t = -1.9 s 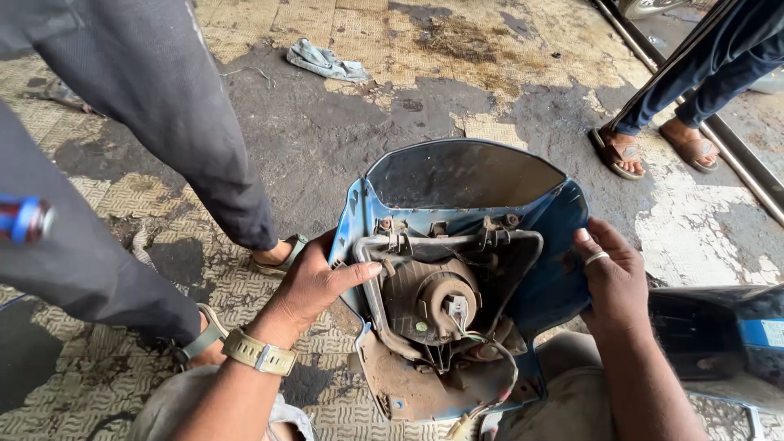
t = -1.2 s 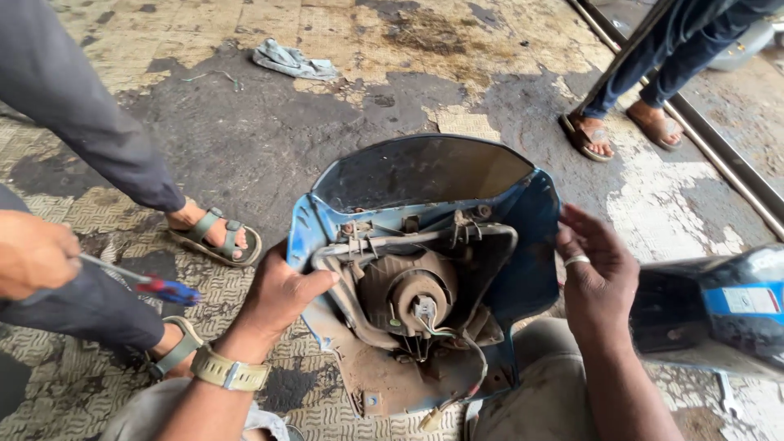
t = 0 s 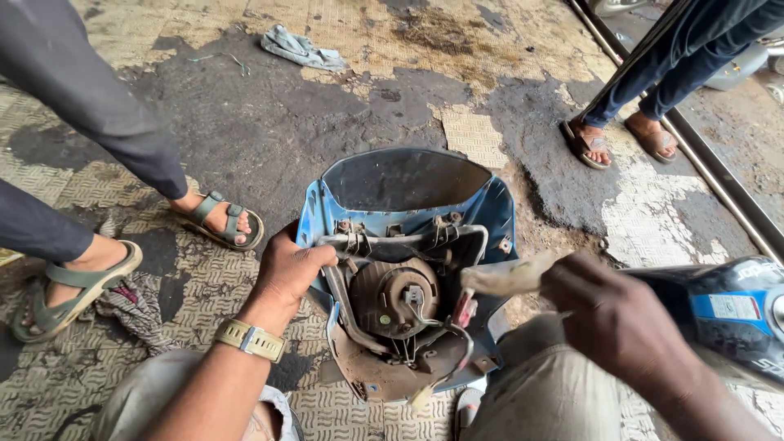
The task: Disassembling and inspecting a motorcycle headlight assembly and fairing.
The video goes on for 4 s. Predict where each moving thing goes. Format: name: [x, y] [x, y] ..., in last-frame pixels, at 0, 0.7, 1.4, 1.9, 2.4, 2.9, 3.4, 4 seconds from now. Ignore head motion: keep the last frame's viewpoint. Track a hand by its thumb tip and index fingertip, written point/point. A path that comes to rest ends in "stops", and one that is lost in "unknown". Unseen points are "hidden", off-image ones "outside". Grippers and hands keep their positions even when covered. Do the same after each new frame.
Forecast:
blue motorcycle fairing with dark visor: [408, 251] [311, 249] [326, 252] [312, 240] [310, 220] [315, 239] [311, 210] [310, 217]
motorcycle headlight unit: [398, 290] [298, 283] [312, 280] [309, 264] [317, 247] [332, 264] [327, 236] [325, 243]
clear plastic wrapper: [505, 278] [539, 258] stops
small red and clear packet: [464, 309] [411, 313] [367, 317] [438, 274] [443, 263] stops
left hand: [331, 255]/[333, 235] [237, 259]/[212, 236] [265, 259]/[239, 234] [257, 252]/[224, 234] [247, 249]/[219, 230] [251, 267]/[242, 262] [246, 235]/[236, 225] [238, 243]/[231, 234]
right hand: [568, 317]/[545, 297] [391, 326]/[361, 307] [359, 305]/[367, 304] [439, 276]/[445, 279] [405, 271]/[399, 268] [406, 248]/[408, 255] [410, 257]/[416, 261] [417, 257]/[413, 244]

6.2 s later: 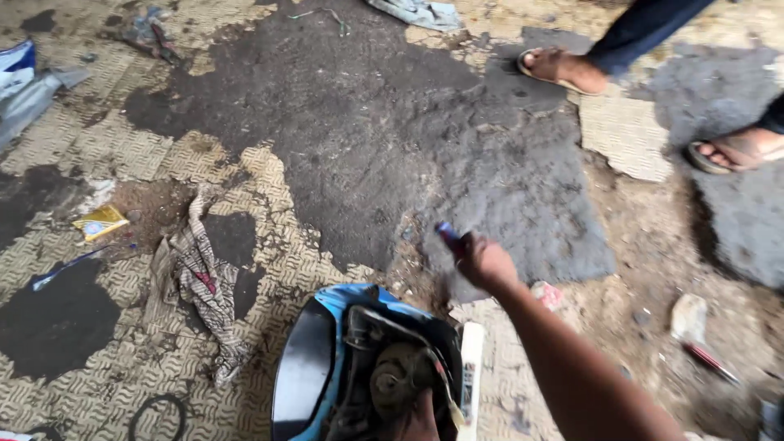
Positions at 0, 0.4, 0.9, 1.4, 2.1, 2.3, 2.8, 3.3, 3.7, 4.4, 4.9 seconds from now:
blue motorcycle fairing with dark visor: [361, 361] [352, 414] [350, 397] [332, 380] [329, 380] [327, 381] [314, 382] [299, 396] [303, 395] [303, 395] [284, 409]
motorcycle headlight unit: [394, 374] [377, 408] [313, 327] [297, 321] [298, 327] [295, 328] [292, 340] [290, 352] [297, 349] [297, 351] [305, 385]
screwdriver with blue and red handle: [453, 241] [668, 395] outside outside outside outside outside outside [539, 437] [547, 430] outside
left hand: outside/[426, 413] [445, 435]/[433, 407] [323, 372]/[336, 352] [319, 364]/[328, 334] [332, 363]/[338, 343] [330, 366]/[337, 348] [333, 366]/[336, 349] [328, 380]/[333, 363] [331, 375]/[333, 361] [332, 379]/[336, 362] [341, 410]/[346, 388]
right hand: [463, 252]/[470, 244] [653, 438]/[756, 376] outside outside outside outside outside outside outside outside/[603, 437] outside

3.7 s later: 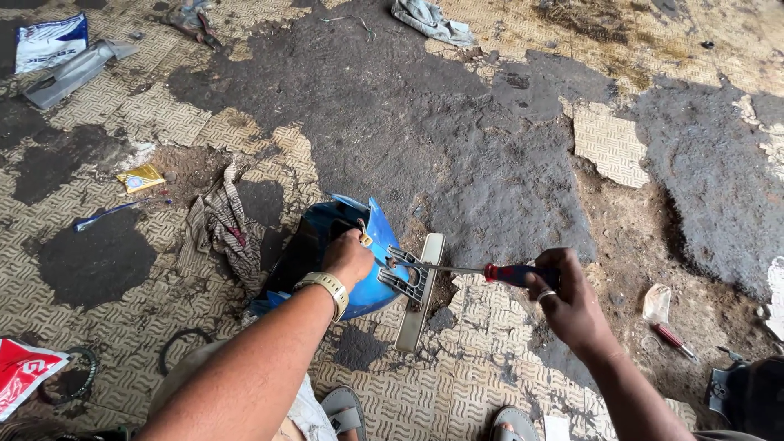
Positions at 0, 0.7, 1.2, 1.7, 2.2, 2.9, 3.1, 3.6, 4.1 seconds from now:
blue motorcycle fairing with dark visor: [341, 262] [341, 260] [325, 273] [327, 285] [335, 274] [333, 282] stops
motorcycle headlight unit: [339, 229] [340, 228] [342, 257] [348, 277] [352, 286] [349, 294] [346, 296] [364, 300] [369, 301]
screwdriver with blue and red handle: [505, 273] [511, 275] [503, 291] [549, 338] [615, 358] hidden hidden hidden hidden
left hand: [362, 248]/[363, 243] [365, 247]/[365, 242] [368, 274]/[370, 265] [390, 312]/[392, 297] [374, 361]/[386, 321] [386, 374]/[392, 320] [385, 375]/[394, 322] [366, 322]/[350, 273] [370, 310]/[368, 273]
right hand: [534, 273]/[539, 271] [540, 267]/[543, 264] [534, 281]/[529, 277] [544, 334]/[563, 336] [414, 331]/[419, 319] [420, 328]/[420, 324] [419, 332]/[420, 319] [420, 322]/[428, 310] [417, 294]/[421, 286]

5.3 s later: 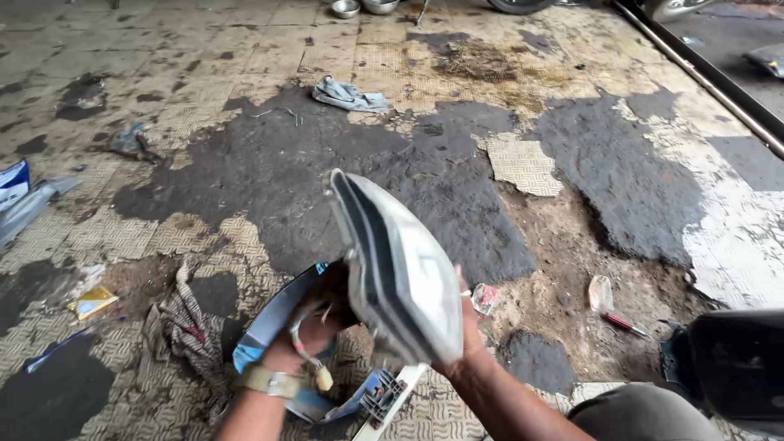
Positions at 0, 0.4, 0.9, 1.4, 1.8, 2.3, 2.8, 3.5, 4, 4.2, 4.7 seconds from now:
motorcycle headlight unit: [398, 269] [401, 298] [400, 283] [399, 274] [394, 280] [386, 270] [404, 262] [409, 259] [408, 260] [408, 259] [414, 267]
left hand: [337, 292]/[352, 285] [328, 268]/[357, 266] [350, 263]/[355, 259] [355, 267]/[359, 256] [356, 269]/[361, 273] [337, 262]/[352, 264] [362, 269]/[350, 249] [371, 283]/[346, 244] [371, 283]/[348, 244] [370, 282]/[348, 245] [352, 263]/[354, 258]
right hand: [463, 268]/[419, 271] [489, 261]/[463, 258] [456, 268]/[436, 272] [444, 268]/[449, 259] [441, 268]/[440, 278] [423, 275]/[432, 267] [460, 253]/[449, 255] [453, 265]/[455, 239] [454, 264]/[453, 238] [453, 263]/[453, 239] [467, 247]/[457, 249]

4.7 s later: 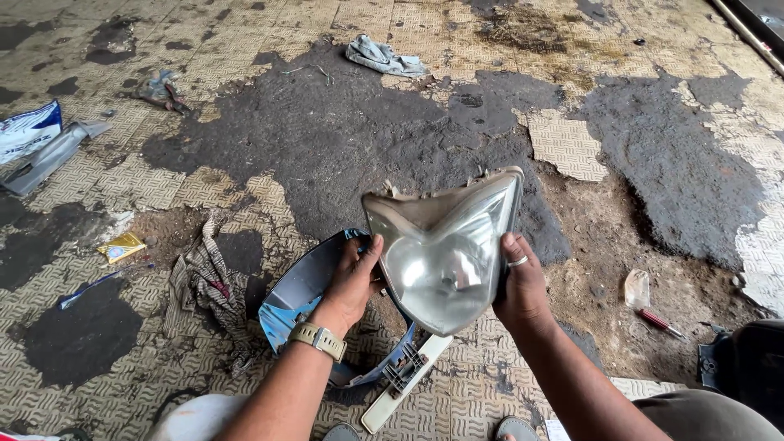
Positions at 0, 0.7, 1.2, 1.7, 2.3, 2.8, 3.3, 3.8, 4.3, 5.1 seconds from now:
motorcycle headlight unit: [443, 251] [437, 264] [424, 274] [437, 272] [434, 285] [434, 296] [433, 292] [432, 284] [425, 286] [439, 228]
left hand: [377, 241]/[377, 235] [366, 233]/[363, 232] [334, 221]/[341, 247] [366, 231]/[368, 215] [363, 228]/[373, 226] [365, 231]/[374, 230] [359, 233]/[362, 223] [358, 232]/[367, 221] [349, 230]/[360, 223] [407, 271]/[403, 236]
right hand: [507, 235]/[492, 235] [486, 241]/[486, 256] [452, 277]/[467, 275] [506, 239]/[486, 243] [505, 247]/[478, 248] [502, 257]/[475, 260] [501, 257]/[474, 257] [500, 259]/[478, 264] [491, 261]/[471, 273] [434, 288]/[470, 280]

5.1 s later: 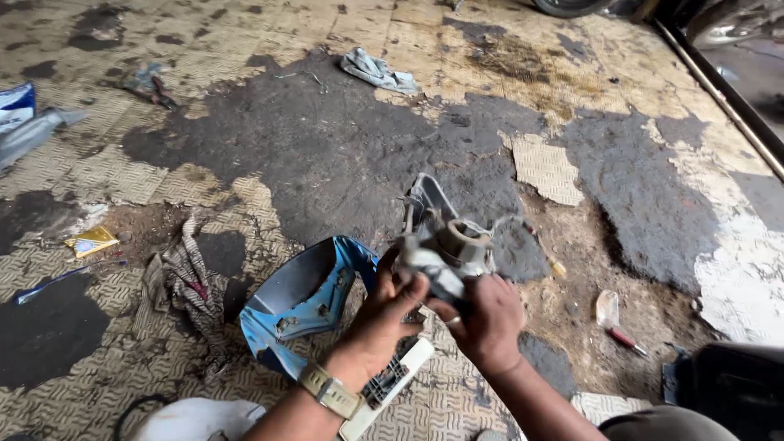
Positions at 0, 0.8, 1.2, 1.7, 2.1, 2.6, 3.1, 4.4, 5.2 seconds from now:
motorcycle headlight unit: [443, 243] [433, 238] [441, 236] [425, 241] [390, 226] [401, 214] [399, 214] [366, 199] [366, 178]
screwdriver with blue and red handle: hidden [589, 423] [589, 423] [589, 423] hidden hidden hidden outside [688, 310]
left hand: [412, 285]/[405, 248] [402, 282]/[389, 271] [405, 285]/[393, 270] [387, 277]/[377, 269] [344, 253]/[354, 249] [360, 258]/[355, 244] [385, 255]/[388, 239] [334, 238]/[337, 226] [335, 191]/[346, 196]
right hand: [435, 302]/[471, 296] [412, 325]/[406, 282] [415, 325]/[410, 283] [410, 327]/[399, 282] [464, 273]/[465, 267] [476, 261]/[477, 258] [475, 257]/[474, 253] outside [703, 339]/[670, 327]

